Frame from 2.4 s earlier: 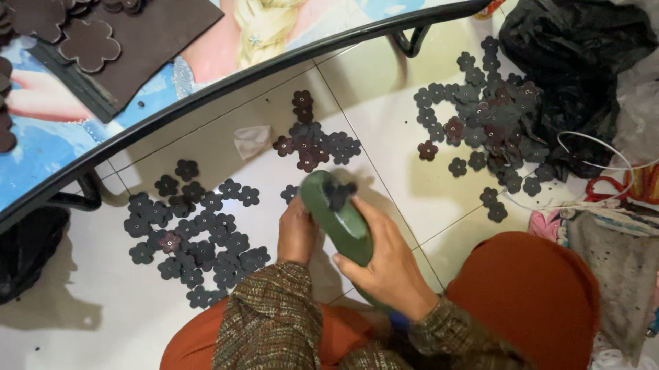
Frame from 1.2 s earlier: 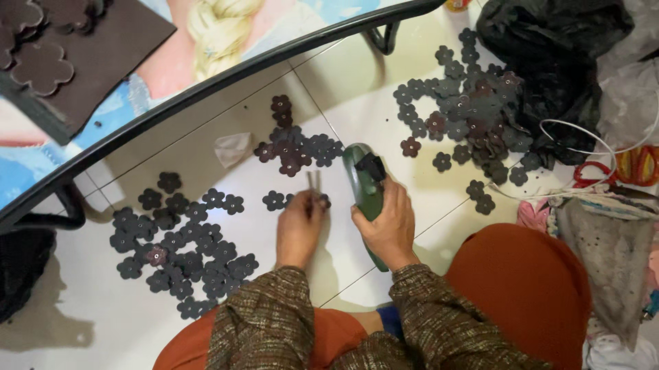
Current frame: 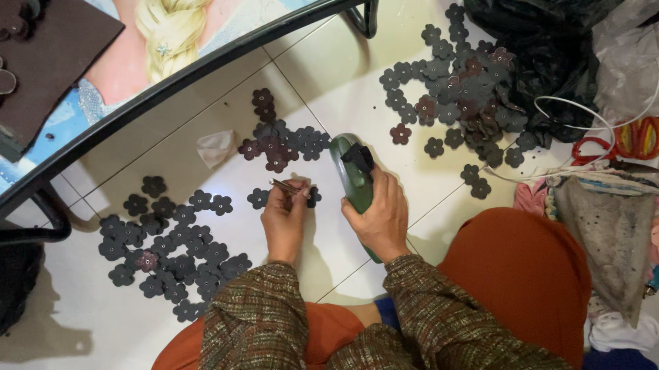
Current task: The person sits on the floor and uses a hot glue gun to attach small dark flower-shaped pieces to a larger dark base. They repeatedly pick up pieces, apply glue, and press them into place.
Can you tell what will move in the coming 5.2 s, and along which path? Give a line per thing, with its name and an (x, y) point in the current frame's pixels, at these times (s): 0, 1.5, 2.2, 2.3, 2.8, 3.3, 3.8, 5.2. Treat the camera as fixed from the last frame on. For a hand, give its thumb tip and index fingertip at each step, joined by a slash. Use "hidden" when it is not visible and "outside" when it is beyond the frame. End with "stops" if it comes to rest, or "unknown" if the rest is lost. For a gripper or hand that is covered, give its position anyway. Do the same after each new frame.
green plastic shoe last: (356, 190) (382, 203) (312, 211) (301, 212) (356, 193) (352, 194) (353, 189) (373, 173)
thin metal punch rod: (285, 187) (259, 191) (227, 195) (226, 195) (312, 196) (256, 191) hidden (255, 171)
small dark leather flower: (258, 198) (268, 200) (243, 197) (243, 197) (243, 197) hidden hidden hidden
small dark leather flower: (312, 196) (312, 196) (312, 196) (310, 195) (299, 191) (269, 279) stops
left hand: (305, 191)/(302, 184) (282, 191)/(261, 189) (247, 200)/(243, 203) (243, 198)/(238, 202) (306, 201)/(300, 199) (265, 192)/(251, 193) (210, 208)/(177, 209) (268, 178)/(274, 176)
right hand: (346, 201)/(375, 164) (369, 211)/(399, 167) (312, 247)/(327, 188) (311, 246)/(312, 197) (342, 201)/(371, 164) (340, 206)/(367, 169) (339, 202)/(370, 166) (364, 190)/(391, 163)

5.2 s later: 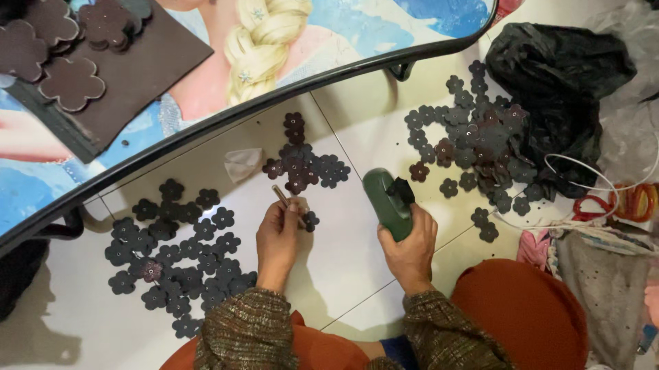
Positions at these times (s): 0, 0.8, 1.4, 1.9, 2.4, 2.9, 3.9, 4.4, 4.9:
thin metal punch rod: (281, 196) (246, 193) (254, 194) (267, 192) (246, 187) (219, 186) stops
small dark leather flower: (273, 168) (273, 168) (273, 168) (273, 168) (273, 168) (273, 168) (268, 208) (275, 208) (275, 208)
small dark leather flower: hidden hidden hidden hidden (308, 212) (308, 223) stops
left hand: (294, 205)/(298, 203) (262, 195)/(261, 208) (272, 199)/(266, 211) (278, 200)/(281, 191) (259, 197)/(262, 187) (239, 195)/(240, 185) stops
right hand: (383, 227)/(412, 204) (295, 183)/(297, 155) (304, 201)/(303, 169) (313, 204)/(313, 198) (293, 239)/(289, 215) (310, 226)/(309, 220) (279, 216)/(268, 205) (326, 210)/(331, 196) (299, 209)/(301, 203)

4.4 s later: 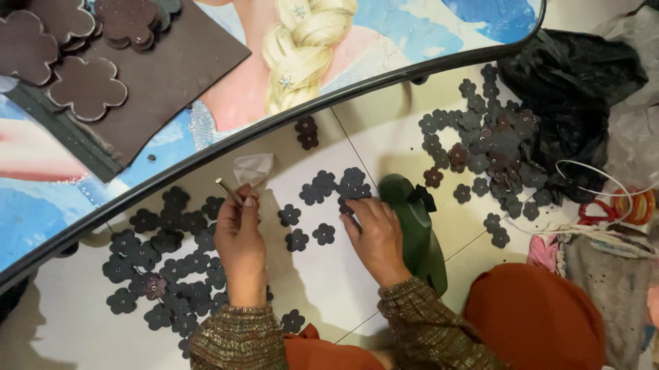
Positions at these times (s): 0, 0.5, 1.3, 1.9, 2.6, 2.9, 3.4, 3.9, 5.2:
thin metal punch rod: (231, 192) (232, 193) (236, 191) (240, 190) (246, 188) stops
small dark leather flower: hidden hidden hidden (336, 187) (305, 189) stops
left hand: (249, 201)/(248, 187) (250, 204)/(249, 189) (253, 201)/(253, 188) (254, 200)/(254, 186) (260, 202)/(258, 189) stops
right hand: (344, 216)/(349, 202) (316, 216)/(318, 209) (341, 226)/(344, 214) (329, 195)/(331, 181) (333, 176)/(333, 163) (330, 179)/(327, 159) (348, 201)/(347, 181) (353, 184)/(363, 159) (350, 225)/(356, 209)

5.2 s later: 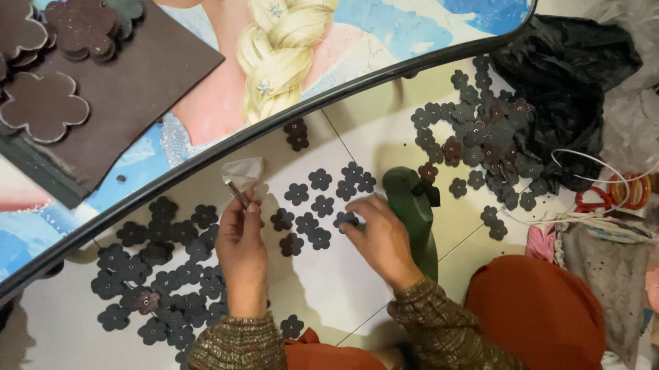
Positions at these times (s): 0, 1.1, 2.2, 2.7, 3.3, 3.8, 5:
green plastic shoe last: (415, 221) (415, 221) (415, 221) (415, 221) (415, 221) (409, 234) (422, 225)
thin metal punch rod: (238, 193) (240, 194) (242, 189) (241, 189) (236, 191) (250, 200) (266, 215)
small dark leather flower: hidden hidden hidden (319, 145) (334, 267) (335, 260) (335, 260)
left hand: (254, 209)/(253, 194) (255, 207)/(254, 193) (254, 200)/(252, 186) (255, 202)/(254, 188) (252, 204)/(251, 190) (258, 205)/(260, 193) (281, 217)/(278, 213)
right hand: (344, 227)/(349, 211) (373, 211)/(372, 197) (279, 138)/(289, 117) (307, 145)/(305, 137) (329, 264)/(326, 249) (392, 239)/(430, 210) (388, 238)/(430, 208)

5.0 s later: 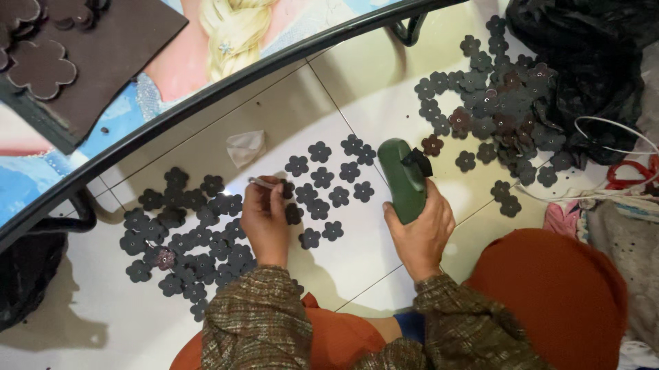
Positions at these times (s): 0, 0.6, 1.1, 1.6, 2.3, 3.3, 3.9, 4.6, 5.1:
green plastic shoe last: (405, 190) (330, 235) (251, 252) (380, 217) (373, 214) (375, 214) (307, 302) (391, 235) (391, 213)
thin metal punch rod: (264, 184) (281, 191) (273, 188) (249, 210) (262, 217) (277, 215) (264, 215) (247, 215) (278, 201)
left hand: (278, 187)/(275, 183) (283, 192)/(282, 182) (280, 195)/(280, 176) (263, 199)/(260, 196) (279, 208)/(273, 203) (291, 214)/(287, 209) (290, 217)/(289, 203) (269, 206)/(265, 201) (299, 196)/(293, 190)
right hand: (386, 210)/(429, 180) (345, 270)/(363, 215) (325, 258)/(336, 195) (371, 225)/(407, 184) (367, 233)/(398, 189) (367, 234)/(397, 187) (350, 301)/(359, 233) (383, 240)/(411, 192) (379, 225)/(414, 184)

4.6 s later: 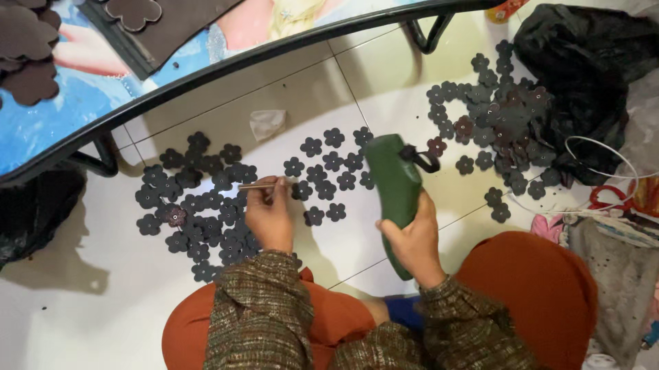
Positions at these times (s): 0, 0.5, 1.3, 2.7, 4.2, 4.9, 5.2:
green plastic shoe last: (396, 200) (393, 193) (392, 191) (342, 196) (383, 186) (389, 174) (345, 177)
thin metal punch rod: (259, 186) (289, 177) (294, 175) hidden (289, 153) (316, 149) (317, 150)
left hand: (281, 180)/(277, 176) (309, 176)/(304, 170) (311, 175)/(307, 171) (319, 181)/(319, 166) (308, 150)/(305, 145) (318, 145)/(316, 142) (316, 152)/(317, 137)
right hand: (382, 224)/(412, 183) (379, 213)/(415, 179) (378, 215)/(415, 180) (350, 240)/(370, 181) (370, 210)/(407, 172) (376, 215)/(411, 166) (354, 222)/(377, 162)

